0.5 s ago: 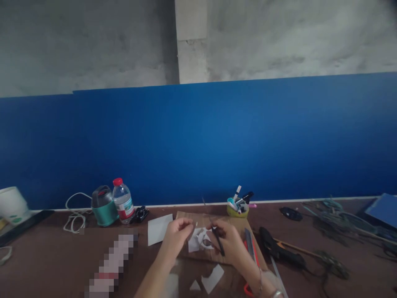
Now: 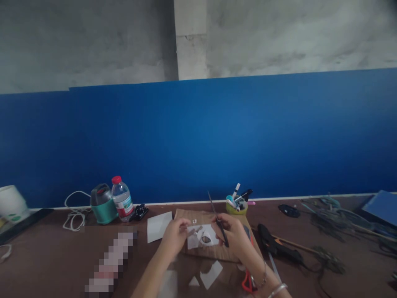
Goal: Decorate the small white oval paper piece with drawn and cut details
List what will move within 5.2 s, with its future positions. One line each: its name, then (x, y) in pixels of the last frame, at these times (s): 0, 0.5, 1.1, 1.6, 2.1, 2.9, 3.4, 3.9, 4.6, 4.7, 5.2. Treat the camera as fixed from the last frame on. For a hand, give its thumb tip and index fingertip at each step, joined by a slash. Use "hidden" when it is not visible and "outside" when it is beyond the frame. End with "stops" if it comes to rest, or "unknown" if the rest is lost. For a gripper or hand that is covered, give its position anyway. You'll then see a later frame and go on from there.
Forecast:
black-handled scissors: (218, 220) (218, 220) (215, 220) (216, 223) (214, 228) (212, 236) stops
right hand: (213, 226)/(212, 224) (214, 229)/(212, 225) (205, 228)/(209, 222) (210, 232)/(210, 224) unknown

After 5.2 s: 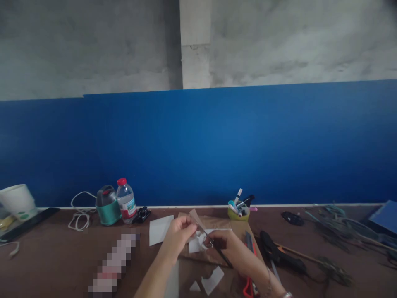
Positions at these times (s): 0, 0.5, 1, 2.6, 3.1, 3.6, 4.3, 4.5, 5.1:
black-handled scissors: (212, 241) (212, 240) (210, 241) hidden hidden hidden (217, 245) (219, 226) (212, 230)
long brown paper strip: (198, 221) (199, 222) (200, 223) (203, 230) (205, 232) (205, 237) (196, 267) stops
small brown paper strip: hidden hidden hidden hidden hidden hidden (182, 218) (197, 225) (201, 228)
left hand: (198, 225)/(197, 229) (200, 224)/(197, 231) (201, 227)/(198, 232) (199, 224)/(196, 229) (201, 225)/(197, 231) (198, 226)/(196, 219) (188, 216)/(181, 211) (199, 221)/(192, 215) (201, 219)/(204, 222)

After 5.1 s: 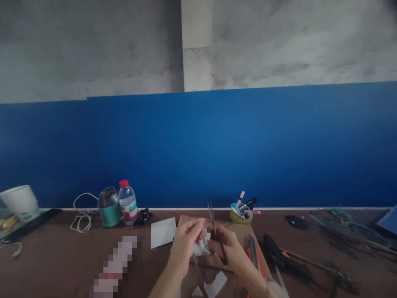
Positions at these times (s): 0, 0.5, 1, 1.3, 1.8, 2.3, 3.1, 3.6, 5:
black-handled scissors: (215, 233) (210, 239) (209, 239) (208, 239) (212, 238) (215, 233) (215, 233) (220, 231) (225, 237)
small brown paper strip: (203, 231) (202, 233) (202, 235) (202, 235) (201, 234) (201, 228) (202, 228) (203, 236) (201, 243)
left hand: (204, 222)/(206, 225) (203, 226)/(201, 232) (202, 227)/(201, 234) (203, 227)/(199, 233) (201, 226)/(198, 231) (200, 223)/(197, 228) (203, 221)/(204, 225) (212, 239)/(208, 234) (191, 246)/(191, 249)
right hand: (208, 245)/(206, 235) (208, 251)/(203, 242) (206, 252)/(201, 246) (207, 251)/(202, 247) (206, 245)/(206, 245) (205, 238)/(209, 243) (206, 238)/(209, 238) (211, 232)/(215, 239) (229, 247)/(229, 244)

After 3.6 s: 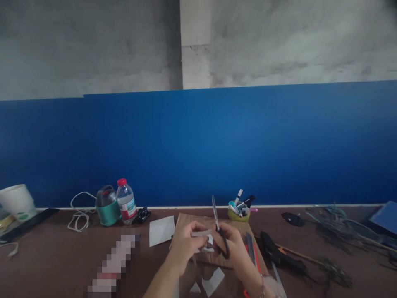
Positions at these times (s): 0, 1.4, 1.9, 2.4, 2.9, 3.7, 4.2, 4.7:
black-handled scissors: (218, 228) (223, 235) (222, 237) (221, 236) hidden hidden (227, 245) (227, 245)
white oval paper piece with holes: (206, 242) (206, 242) (206, 242) (206, 242) (209, 235) (211, 231) (213, 225) (210, 222)
small brown paper strip: (201, 233) (200, 241) hidden hidden hidden hidden (206, 241) (206, 241)
left hand: (210, 236)/(207, 232) (189, 244)/(189, 247) (190, 246)/(192, 246) (193, 240)/(197, 233) (193, 230)/(194, 232) (205, 228)/(203, 234) (207, 223)/(205, 224) (204, 220)/(203, 221)
right hand: (209, 230)/(214, 237) (227, 244)/(227, 242) (227, 247)/(226, 241) (225, 247)/(218, 235) (219, 241)/(208, 227) (220, 239)/(209, 224) (295, 265)/(280, 247) unknown

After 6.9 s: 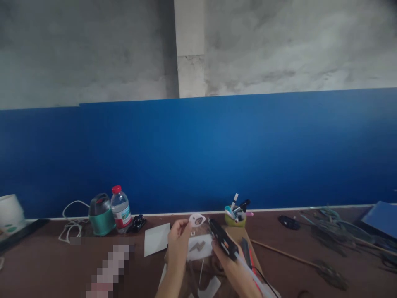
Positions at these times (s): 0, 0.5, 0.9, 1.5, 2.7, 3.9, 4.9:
black hot glue gun: (220, 244) (213, 253) (212, 252) (213, 252) (216, 249) stops

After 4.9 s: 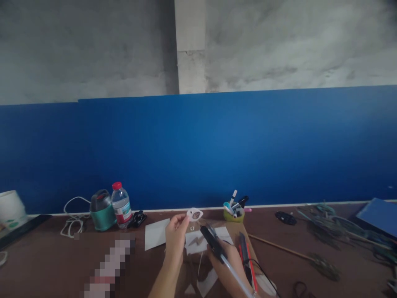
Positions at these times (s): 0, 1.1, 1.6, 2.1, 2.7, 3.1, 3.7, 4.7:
black hot glue gun: (213, 243) (212, 245) (211, 246) (211, 245) (212, 245) (212, 245) hidden (258, 249)

